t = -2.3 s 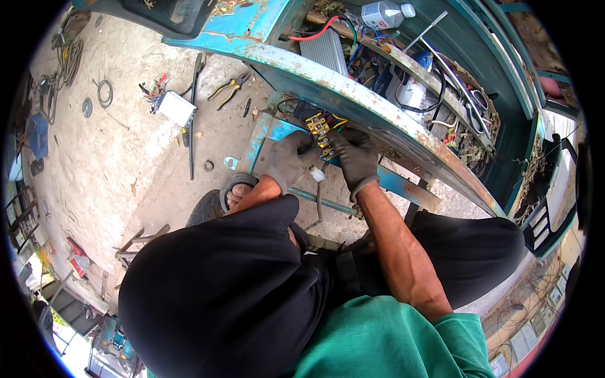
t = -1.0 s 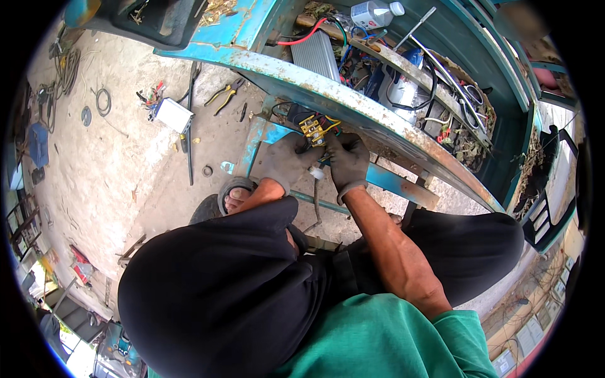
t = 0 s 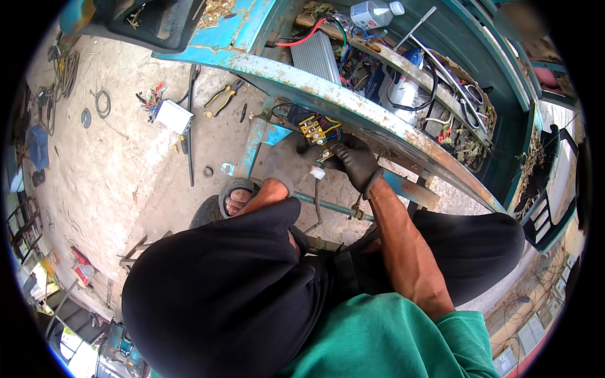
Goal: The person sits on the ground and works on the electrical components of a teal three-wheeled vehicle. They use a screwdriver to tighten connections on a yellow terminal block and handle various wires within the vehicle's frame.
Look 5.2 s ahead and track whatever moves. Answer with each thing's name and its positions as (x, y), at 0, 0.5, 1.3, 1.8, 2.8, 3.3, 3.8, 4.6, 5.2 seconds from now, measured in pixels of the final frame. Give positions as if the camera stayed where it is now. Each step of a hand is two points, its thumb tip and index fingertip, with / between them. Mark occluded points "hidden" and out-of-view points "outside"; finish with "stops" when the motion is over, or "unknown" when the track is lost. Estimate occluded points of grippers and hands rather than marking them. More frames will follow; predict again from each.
left hand: (319, 149)/(306, 147) (318, 148)/(306, 147) (320, 148)/(308, 147) (319, 149)/(308, 146) (274, 145)/(273, 138) (245, 130)/(248, 129) (229, 134)/(231, 132) (234, 150)/(236, 149) (236, 115)/(239, 117)
right hand: (331, 143)/(327, 139) (326, 144)/(327, 139) (331, 145)/(330, 143) (328, 144)/(331, 140) (330, 136)/(326, 135) (344, 205)/(341, 190) (360, 149)/(355, 102) (375, 137)/(379, 117) outside

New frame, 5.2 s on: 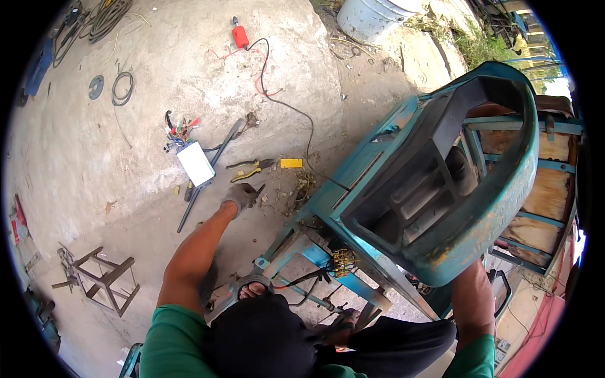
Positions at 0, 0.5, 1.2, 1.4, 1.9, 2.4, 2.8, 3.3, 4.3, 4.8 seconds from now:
left hand: (258, 194)/(257, 196) (268, 181)/(268, 181) (273, 179)/(269, 179) (273, 180)/(269, 179) (265, 184)/(261, 184) (250, 207)/(250, 198) (256, 272)/(254, 267) (307, 313)/(308, 298) (349, 289)/(340, 281) (328, 292)/(320, 288)
right hand: (445, 173)/(443, 159) (471, 160)/(467, 152) (477, 174)/(473, 167) (476, 174)/(473, 167) (471, 160)/(467, 150) (432, 146)/(427, 125) (423, 207)/(414, 183) (392, 248)/(386, 237) (390, 236)/(378, 219) (384, 261)/(373, 236)

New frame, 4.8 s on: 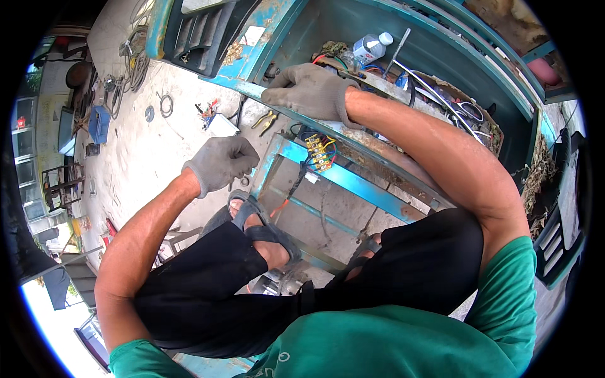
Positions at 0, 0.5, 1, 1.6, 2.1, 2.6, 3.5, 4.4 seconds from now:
left hand: (253, 161)/(254, 162) (305, 161)/(303, 159) (315, 164)/(311, 162) stops
right hand: (265, 99)/(278, 93) (255, 102)/(271, 96) (252, 103)/(270, 97) stops

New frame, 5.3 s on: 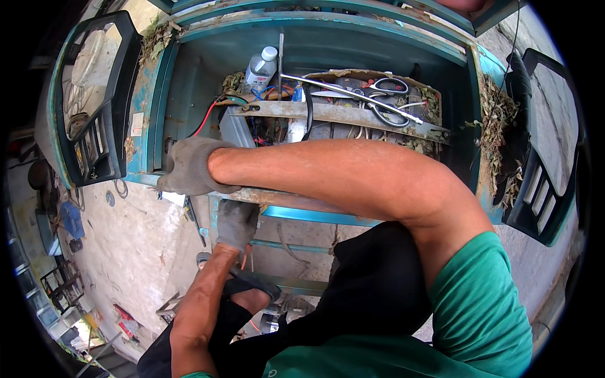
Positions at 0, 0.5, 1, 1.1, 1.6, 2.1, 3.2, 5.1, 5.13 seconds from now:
metal T-handle socket wrench: (342, 91) (342, 91) (342, 91) (342, 91) (342, 91) hidden (319, 96) (148, 244) (152, 245)
left hand: (258, 207)/(257, 203) (257, 207)/(257, 204) (258, 207)/(257, 204) (257, 207)/(256, 204) (176, 225)/(179, 218) (172, 241)/(176, 231) (146, 200)/(157, 182) (116, 245)/(128, 244) (118, 244)/(131, 244)
right hand: (163, 186)/(184, 172) (166, 185)/(183, 172) (164, 184)/(182, 169) (165, 184)/(183, 169) (166, 185)/(183, 166) (267, 79)/(277, 64) (338, 114)/(353, 101) (272, 204)/(279, 198) (270, 201)/(276, 197)

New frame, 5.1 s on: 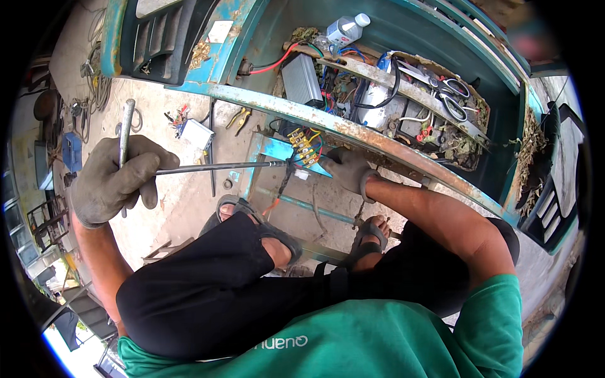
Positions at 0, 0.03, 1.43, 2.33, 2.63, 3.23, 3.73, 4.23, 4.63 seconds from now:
metal T-handle socket wrench: (194, 168) (199, 171) (256, 167) (257, 171) (250, 168) (253, 159) (254, 164) (251, 164) (254, 153)
left hand: (154, 161)/(166, 165) (158, 160)/(170, 165) (227, 182)/(230, 156) (219, 207)/(244, 179) (209, 187)/(225, 136) (206, 197)/(236, 182) (206, 167)/(229, 149) (206, 183)/(232, 155) (209, 179)/(231, 155)
right hand: (319, 160)/(323, 157) (318, 157)/(320, 155) (306, 148)/(304, 147) stops

